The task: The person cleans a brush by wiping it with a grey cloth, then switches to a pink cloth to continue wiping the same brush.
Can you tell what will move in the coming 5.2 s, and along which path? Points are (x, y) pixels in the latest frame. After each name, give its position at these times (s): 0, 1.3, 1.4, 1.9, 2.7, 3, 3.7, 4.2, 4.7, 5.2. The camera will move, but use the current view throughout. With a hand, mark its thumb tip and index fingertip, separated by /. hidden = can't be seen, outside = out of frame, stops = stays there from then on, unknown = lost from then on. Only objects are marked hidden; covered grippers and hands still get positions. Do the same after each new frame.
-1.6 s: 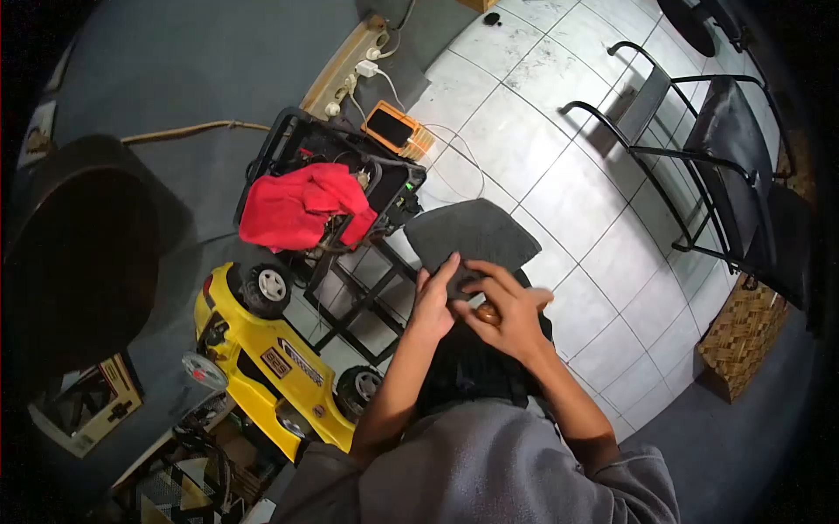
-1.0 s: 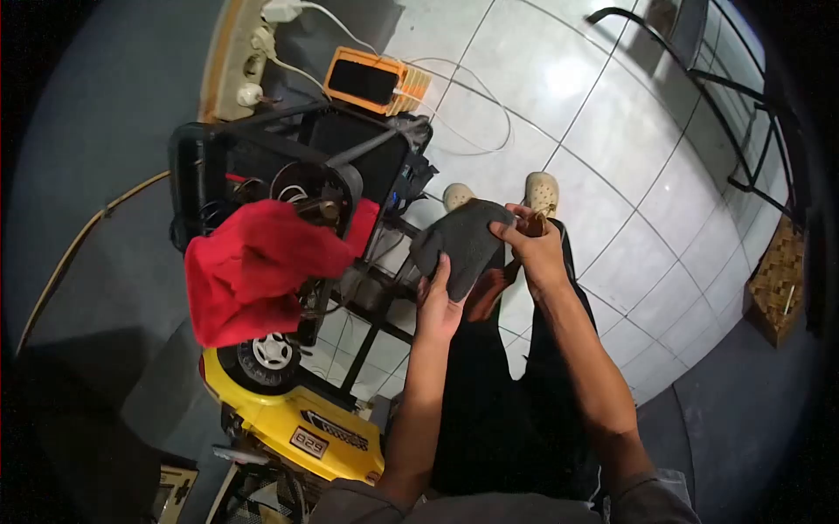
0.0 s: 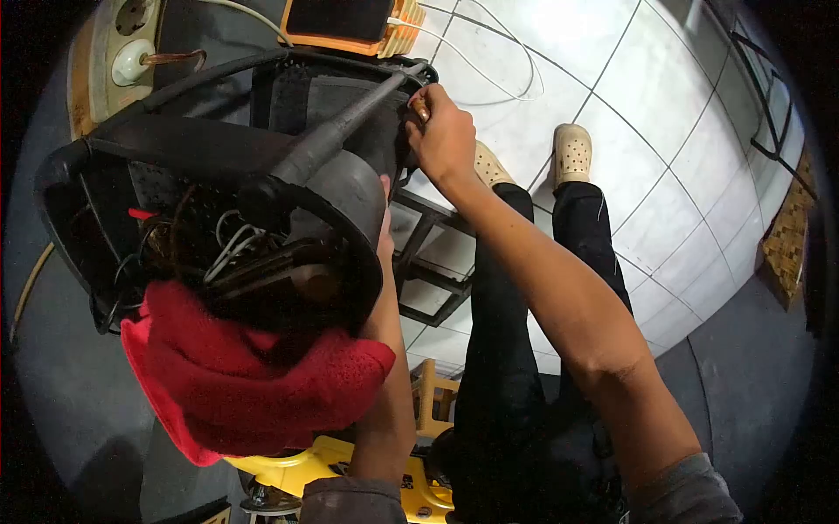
wooden brush with brown bristles: (417, 114) outside hidden outside hidden hidden hidden hidden hidden hidden
left hand: (388, 185)/(373, 181) (615, 492)/(638, 469) outside/(662, 514) (292, 484)/(271, 428) unknown

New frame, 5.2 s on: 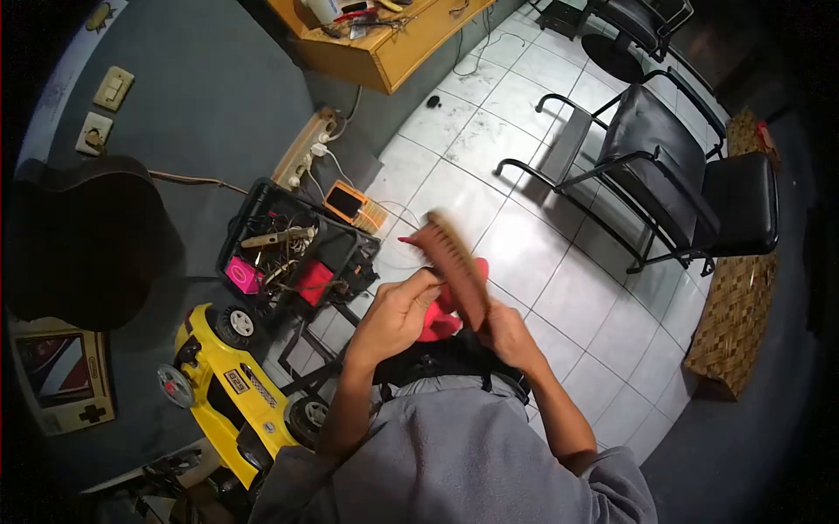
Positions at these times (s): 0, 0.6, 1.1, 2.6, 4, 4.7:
wooden brush with brown bristles: (461, 275) (520, 259) (521, 333) (509, 314) (497, 325) (498, 320)
pink cloth: (443, 312) (472, 297) (404, 306) (431, 313) (438, 318) (453, 324)
left hand: (432, 282)/(440, 271) (460, 281)/(466, 269) (333, 270)/(351, 251) (387, 263)/(402, 253) (409, 292)/(416, 280) (415, 280)/(422, 268)
right hand: (487, 304)/(476, 318) (535, 292)/(511, 310) (524, 343)/(535, 350) (520, 326)/(529, 335) (507, 328)/(519, 334) (494, 321)/(502, 318)

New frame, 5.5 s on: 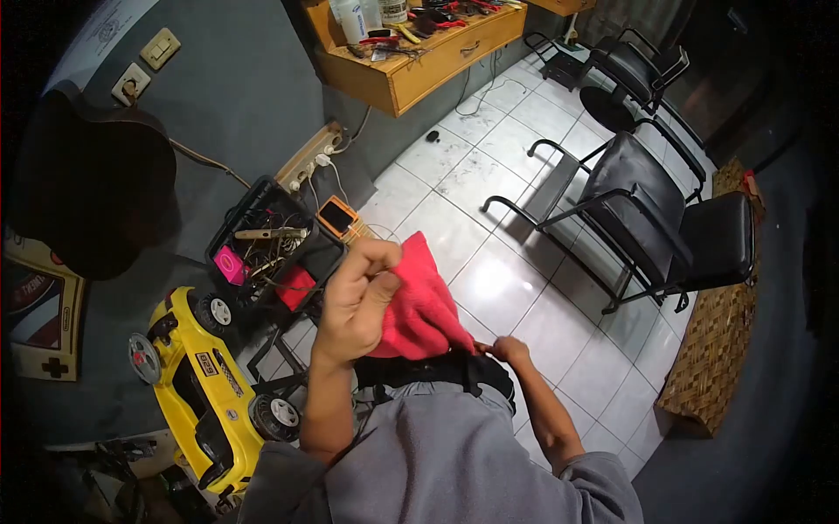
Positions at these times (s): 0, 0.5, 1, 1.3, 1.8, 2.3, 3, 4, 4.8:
wooden brush with brown bristles: (481, 347) (460, 283) (481, 308) (448, 275) (489, 272) (468, 336) (430, 304) (457, 289) (433, 294)
pink cloth: (417, 304) (446, 292) (413, 291) (432, 285) (421, 290) (412, 281) (395, 299) (409, 275) (420, 253)
left hand: (397, 274)/(396, 266) (443, 284)/(446, 274) (377, 249)/(381, 241) (419, 240)/(420, 231) (384, 251)/(386, 244) (355, 227)/(352, 211) (355, 237)/(367, 214) (399, 259)/(396, 251) (389, 194)/(401, 191)
right hand: (481, 344)/(497, 350) (480, 307)/(474, 327) (484, 325)/(491, 338) (466, 315)/(460, 324) (491, 298)/(485, 314) (475, 339)/(483, 349) (451, 325)/(456, 325) (470, 314)/(469, 331) (438, 307)/(443, 304)

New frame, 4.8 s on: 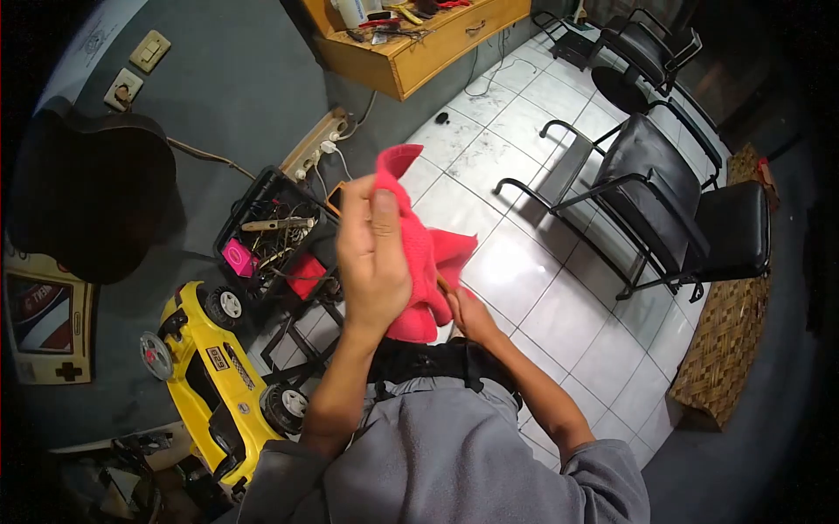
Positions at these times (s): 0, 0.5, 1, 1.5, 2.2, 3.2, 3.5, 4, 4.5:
wooden brush with brown bristles: (443, 284) (487, 248) (474, 308) (419, 282) (426, 286) (437, 311) (459, 298) (454, 282) (447, 262)
pink cloth: (419, 255) (422, 269) (367, 265) (403, 277) (404, 287) (357, 306) (358, 306) (358, 283) (366, 285)
left hand: (383, 193)/(397, 188) (388, 241)/(403, 235) (280, 223)/(302, 205) (361, 214)/(377, 202) (355, 204)/(372, 192) (291, 242)/(309, 221) (281, 255)/(300, 241) (259, 235)/(285, 223) (295, 257)/(308, 242)
right hand: (448, 298)/(453, 295) (488, 295)/(470, 313) (478, 318)/(485, 329) (433, 307)/(436, 303) (437, 311)/(433, 304) (455, 322)/(460, 321) (474, 314)/(480, 324) (444, 325)/(450, 325) (460, 294)/(456, 317)

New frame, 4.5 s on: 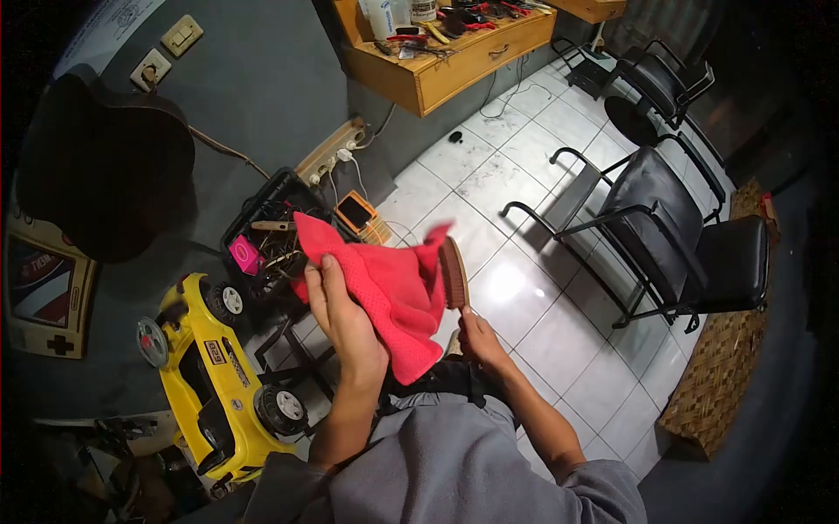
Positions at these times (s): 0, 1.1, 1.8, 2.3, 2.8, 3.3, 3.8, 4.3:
wooden brush with brown bristles: (455, 278) (442, 290) (489, 268) (461, 336) (441, 296) (471, 301) (467, 339) (441, 291)
pink cloth: (385, 291) (410, 315) (400, 286) (381, 292) (411, 277) (405, 302) (408, 284) (404, 308)
left hand: (319, 258)/(333, 245) (364, 255)/(374, 245) (350, 245)/(360, 234) (303, 232)/(319, 215) (363, 225)/(378, 219) (336, 248)/(354, 239) (350, 232)/(363, 216) (358, 277)/(360, 266)
right hand: (465, 310)/(459, 332) (461, 338)/(454, 349) (497, 305)/(489, 328) (469, 340)/(478, 345) (450, 337)/(443, 339) (483, 325)/(484, 339) (469, 346)/(479, 355) (466, 334)/(462, 353)

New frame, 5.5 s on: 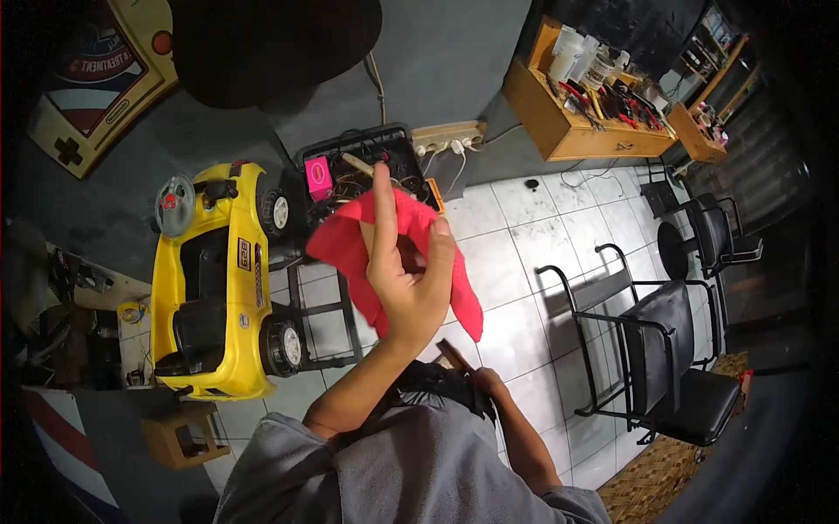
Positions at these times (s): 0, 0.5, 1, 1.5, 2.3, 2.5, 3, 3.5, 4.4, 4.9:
wooden brush with brown bristles: (456, 358) (464, 336) (474, 305) (450, 357) (453, 375) (484, 327) (459, 363) (517, 289) (523, 300) (527, 305)
pink cloth: (391, 253) (418, 249) (430, 265) (449, 221) (461, 220) (443, 240) (493, 265) (519, 272) (527, 317) (513, 312)
left hand: (435, 230)/(382, 178) (448, 231)/(396, 192) (450, 253)/(403, 208) (501, 221)/(441, 147) (486, 216)/(434, 131) (468, 241)/(427, 170) (504, 244)/(447, 153) (533, 266)/(508, 193) (543, 315)/(529, 223) (528, 312)/(527, 245)
right hand: (466, 375)/(471, 376) (435, 355)/(429, 347) (476, 360)/(475, 375) (460, 377)/(464, 384) (467, 385)/(469, 392) (486, 358)/(481, 373) (463, 381)/(470, 386) (501, 355)/(479, 362) (460, 355)/(457, 351) (519, 353)/(496, 367)

